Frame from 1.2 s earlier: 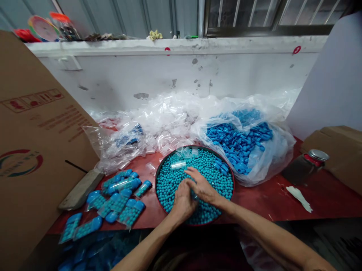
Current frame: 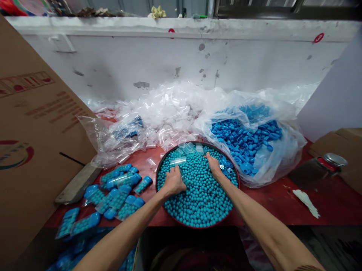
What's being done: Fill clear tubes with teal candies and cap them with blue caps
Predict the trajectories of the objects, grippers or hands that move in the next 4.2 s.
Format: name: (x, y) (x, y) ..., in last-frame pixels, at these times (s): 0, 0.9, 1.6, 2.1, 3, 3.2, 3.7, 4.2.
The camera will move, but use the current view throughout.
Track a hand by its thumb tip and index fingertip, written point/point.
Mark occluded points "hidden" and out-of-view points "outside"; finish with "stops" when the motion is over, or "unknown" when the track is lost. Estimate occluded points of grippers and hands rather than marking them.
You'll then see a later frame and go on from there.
clear candy tube: hidden hidden (192, 171) (195, 177) (192, 181) (191, 179) (193, 183) (196, 191)
blue cap: hidden hidden hidden hidden (214, 170) (205, 171) (208, 174) (198, 181)
left hand: (183, 186)/(179, 170) (201, 178)/(190, 161) (202, 180)/(189, 159) (195, 182)/(192, 173) (193, 182)/(192, 180) (193, 180)/(193, 176) (196, 183)/(194, 179) (200, 188)/(200, 178)

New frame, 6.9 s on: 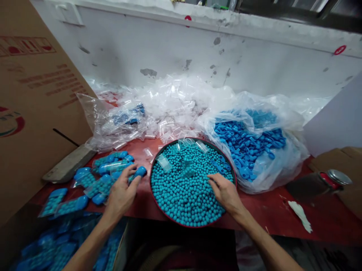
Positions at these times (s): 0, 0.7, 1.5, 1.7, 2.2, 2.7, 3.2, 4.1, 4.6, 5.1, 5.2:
clear candy tube: hidden (186, 169) (185, 172) (187, 173) (186, 176) (190, 183) (190, 186) (188, 191) (190, 191) (192, 198) (191, 199)
blue cap: hidden (214, 170) (206, 170) (205, 170) (203, 171) (193, 175) (190, 176) (189, 181) (190, 180) (189, 185) (188, 186)
right hand: (210, 181)/(206, 176) (209, 172)/(212, 163) (205, 174)/(203, 167) (202, 172)/(193, 163) (205, 175)/(198, 168) (200, 176)/(197, 175) (199, 180)/(194, 177) (201, 183)/(199, 176) (187, 208)/(191, 176) (183, 209)/(189, 181) (182, 213)/(186, 182)

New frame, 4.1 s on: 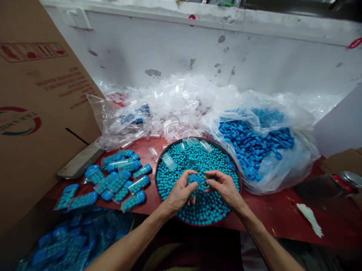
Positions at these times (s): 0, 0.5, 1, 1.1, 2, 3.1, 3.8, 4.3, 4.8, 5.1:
clear candy tube: (193, 189) (196, 191) (198, 198) (197, 199) (125, 192) stops
blue cap: (194, 179) (195, 179) (195, 186) (193, 186) (118, 199) stops
clear candy tube: hidden hidden hidden hidden (191, 164) (194, 172) (195, 177) (197, 181) stops
left hand: (199, 183)/(198, 175) (199, 185)/(198, 171) (200, 186)/(201, 184) (197, 186)/(198, 186) (197, 171)/(196, 164) (197, 173)/(200, 171) (200, 172)/(199, 163) (203, 176)/(202, 164) (202, 178)/(202, 171) (201, 179)/(200, 167)
right hand: (206, 182)/(203, 175) (192, 206)/(196, 175) (189, 207)/(194, 179) (187, 210)/(191, 180) (226, 160)/(222, 159) (207, 174)/(200, 170) (204, 170)/(200, 168) (206, 177)/(201, 175) (209, 182)/(204, 174) (207, 175)/(204, 163)

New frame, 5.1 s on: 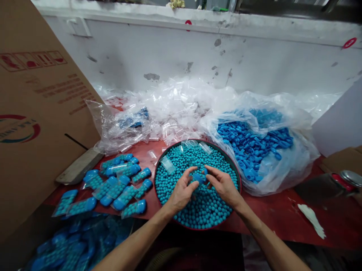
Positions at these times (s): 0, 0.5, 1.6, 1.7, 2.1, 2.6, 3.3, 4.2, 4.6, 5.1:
clear candy tube: (196, 187) (200, 192) (126, 197) stops
blue cap: (199, 178) (198, 180) (120, 205) stops
clear candy tube: hidden hidden (185, 164) (190, 163) (192, 162) (193, 164) (192, 172) (190, 178) (193, 182) (195, 187)
blue cap: hidden hidden hidden hidden (235, 160) (212, 173) (210, 173) (206, 172) (197, 172) (198, 177)
left hand: (199, 182)/(199, 170) (203, 183)/(201, 178) (187, 167)/(186, 159) (193, 166)/(191, 157) (195, 167)/(194, 158) (195, 168)/(195, 159) (196, 175)/(196, 169) (195, 178)/(195, 172) (199, 180)/(197, 170) (198, 184)/(198, 171)
right hand: (205, 178)/(202, 166) (195, 200)/(197, 175) (236, 156)/(233, 152) (236, 157)/(233, 153) (234, 162)/(234, 156) (230, 157)/(227, 154) (214, 168)/(221, 169) (206, 177)/(200, 169) (201, 175)/(196, 171) (203, 180)/(197, 181)

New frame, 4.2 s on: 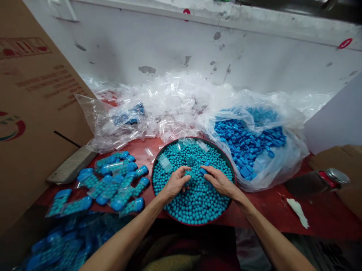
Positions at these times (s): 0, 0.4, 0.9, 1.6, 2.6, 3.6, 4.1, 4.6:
clear candy tube: (187, 176) (190, 180) (192, 185) (192, 190) (195, 191) (189, 192) (161, 185) (134, 178)
blue cap: (203, 171) (195, 170) (195, 176) (194, 181) (193, 178) (188, 179) (166, 175) (145, 170)
left hand: (192, 176)/(192, 170) (196, 179)/(194, 169) (196, 182)/(196, 170) (196, 185)/(197, 177) (198, 181)/(197, 175) (190, 182)/(191, 175) (153, 167)/(153, 159) (193, 161)/(191, 156)
right hand: (203, 176)/(198, 168) (199, 174)/(194, 170) (200, 179)/(195, 180) (200, 186)/(196, 188) (188, 199)/(192, 172) (182, 202)/(188, 174) (218, 162)/(216, 164) (211, 167)/(205, 162)

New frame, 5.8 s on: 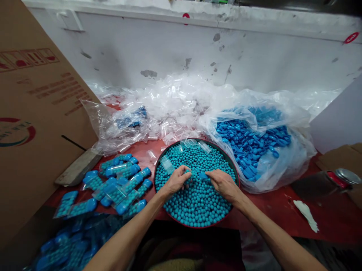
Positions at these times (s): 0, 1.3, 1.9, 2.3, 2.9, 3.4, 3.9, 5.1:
clear candy tube: (187, 175) (196, 186) (194, 182) (199, 190) (125, 175) (126, 181) hidden hidden
blue cap: (204, 176) (199, 178) (196, 172) (197, 178) (133, 170) (122, 175) hidden hidden
clear candy tube: hidden hidden hidden hidden hidden (202, 149) (204, 152) (206, 167)
left hand: (193, 174)/(192, 173) (201, 181)/(202, 176) (199, 178)/(198, 166) (202, 180)/(202, 177) (141, 176)/(137, 166) (143, 197)/(150, 182) (146, 186)/(149, 175) (190, 188)/(185, 174)
right hand: (209, 177)/(203, 173) (205, 182)/(200, 183) (198, 187)/(196, 169) (195, 199)/(197, 174) (200, 190)/(199, 171) (204, 154)/(205, 147) (207, 157)/(206, 151) (207, 167)/(206, 163)

